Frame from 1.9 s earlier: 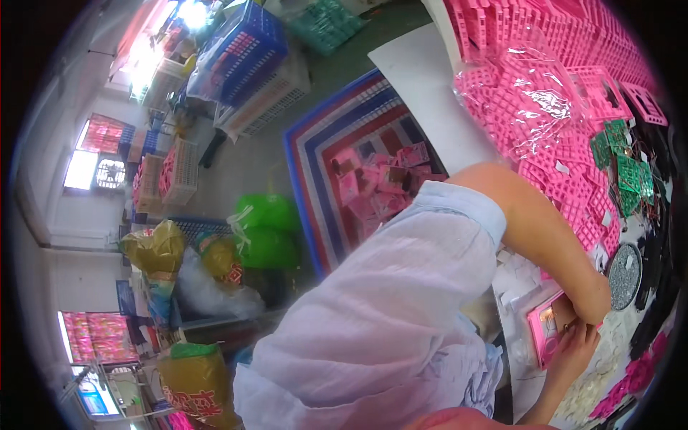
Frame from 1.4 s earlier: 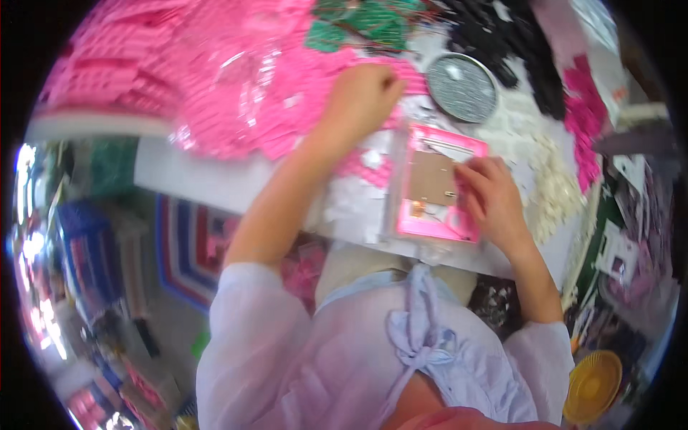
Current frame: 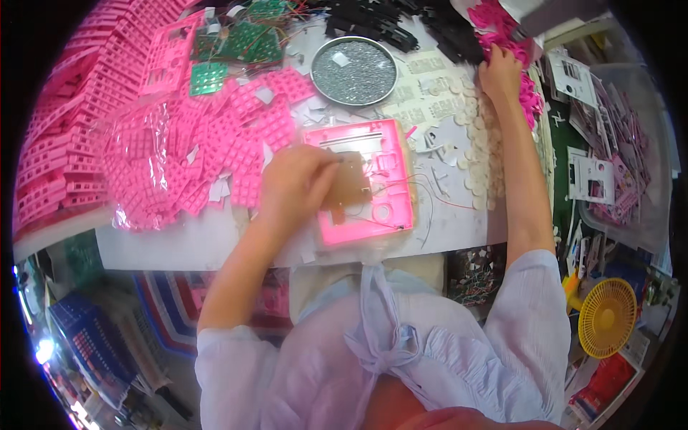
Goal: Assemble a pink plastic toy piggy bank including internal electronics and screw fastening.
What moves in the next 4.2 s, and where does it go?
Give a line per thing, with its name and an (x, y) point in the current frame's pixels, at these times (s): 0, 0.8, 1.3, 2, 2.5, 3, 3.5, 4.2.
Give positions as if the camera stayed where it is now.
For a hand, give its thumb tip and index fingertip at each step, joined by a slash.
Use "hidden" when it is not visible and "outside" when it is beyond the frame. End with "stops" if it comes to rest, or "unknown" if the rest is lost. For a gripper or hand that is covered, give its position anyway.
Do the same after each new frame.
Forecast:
black plastic roller mechanism: hidden (377, 177) (350, 174) (356, 174) (353, 172) (348, 187) (357, 170) (376, 169)
grey electric screwdriver: hidden (492, 17) (492, 17) (492, 17) (492, 17) (488, 10) (485, 3) (510, 130)
left hand: (330, 167)/(330, 162) (314, 159)/(312, 151) (327, 165)/(326, 157) (326, 175)/(324, 167) (333, 163)/(328, 157) (333, 169)/(330, 161) (345, 77)/(339, 80) (364, 168)/(362, 158)
right hand: (482, 59)/(487, 44) (378, 170)/(376, 161) (359, 183)/(346, 153) (362, 185)/(347, 165) (365, 184)/(351, 167) (369, 197)/(356, 174) outside (509, 132)/(471, 64)

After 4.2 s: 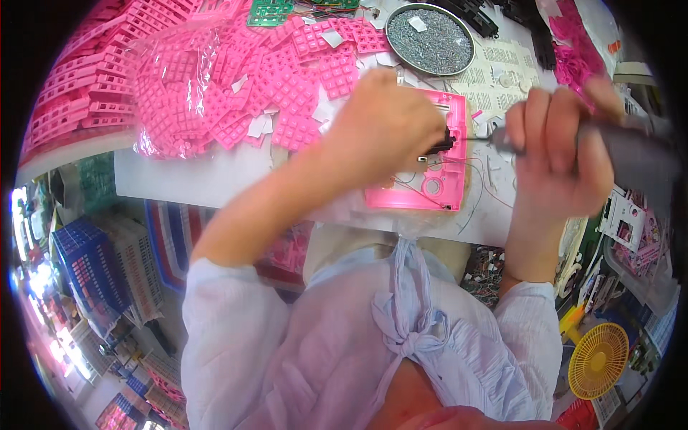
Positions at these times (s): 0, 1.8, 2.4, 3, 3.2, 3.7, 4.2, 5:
black plastic roller mechanism: (432, 144) (427, 146) (426, 107) (422, 105) (418, 103) (415, 103) (435, 107) (423, 105)
grey electric screwdriver: (597, 150) (535, 77) (585, 78) (620, 84) (620, 84) (549, 21) (591, 69) (560, 60)
left hand: (431, 138)/(434, 127) (398, 164)/(398, 133) (401, 154)/(385, 99) (405, 132)/(402, 103) (416, 43)/(407, 42) (427, 43)/(426, 40) (447, 88)/(447, 82) (424, 124)/(417, 90)
right hand: (604, 153)/(593, 79) (417, 156)/(409, 66) (431, 92)/(435, 93) (438, 117)/(436, 91) (438, 123)/(438, 100) (601, 49)/outside (542, 45)/(542, 10) (492, 44)/(497, 26)

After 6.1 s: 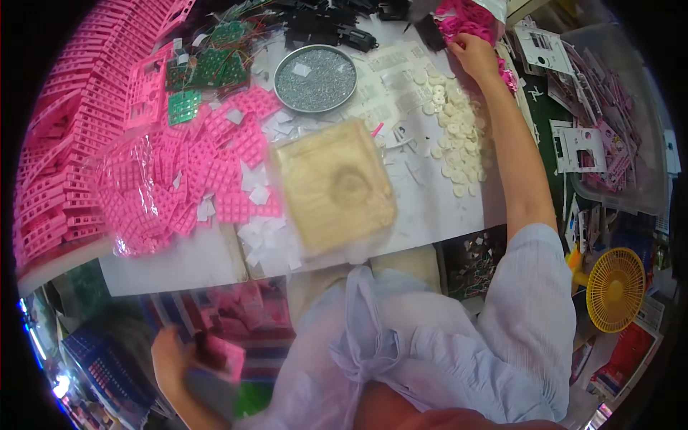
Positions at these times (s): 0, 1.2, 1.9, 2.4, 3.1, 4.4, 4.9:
pink panel with keypad holes: hidden hidden (74, 165) (268, 169) (321, 189) (296, 176) (293, 178)
Hello Kitty printed faceplate: (581, 149) (581, 149) (581, 149) (588, 150) (358, 244) (286, 201) (283, 205)
left hand: (189, 340)/(179, 326) (77, 141)/(68, 141) (69, 212)/(58, 213) (229, 205)/(233, 196) (248, 185)/(305, 184) (298, 218)/(225, 168) (303, 219)/(237, 173)
right hand: (448, 42)/(454, 40) (404, 161)/(390, 144) (497, 124)/(496, 112) (563, 141)/(568, 136) (412, 254)/(384, 230) (340, 170)/(314, 147) (315, 224)/(303, 166)

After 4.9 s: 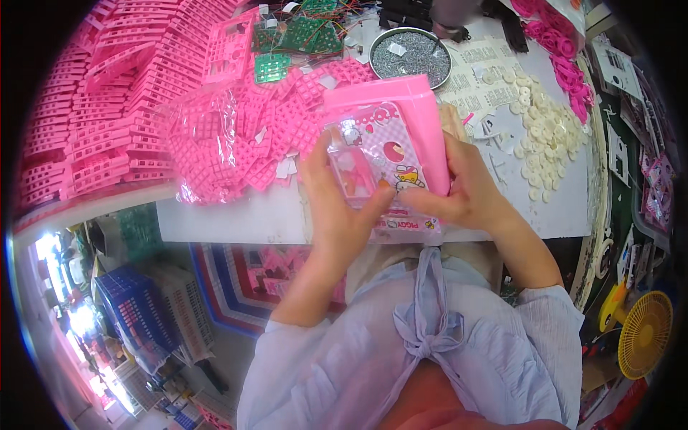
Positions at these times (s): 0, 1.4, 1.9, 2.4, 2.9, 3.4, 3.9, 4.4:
pink panel with keypad holes: (387, 148) (365, 141) (360, 133) (358, 133) (385, 113) (421, 168) (418, 162) (420, 162)
Hello Kitty printed faceplate: (382, 170) (347, 163) (340, 153) (350, 148) (369, 132) (420, 168) hidden hidden
left hand: (387, 191)/(328, 135) (274, 126)/(311, 103) (273, 124)/(303, 108) (279, 127)/(305, 107) (310, 141)/(335, 141) (379, 146)/(381, 132) (418, 197)/(428, 172) (422, 202)/(435, 179)
right hand: (407, 195)/(402, 137) (428, 215)/(420, 159) (413, 210)/(413, 143) (413, 203)/(411, 148) (442, 179)/(447, 135) (465, 146)/(446, 129) (453, 163)/(440, 129) (492, 80)/(494, 69)

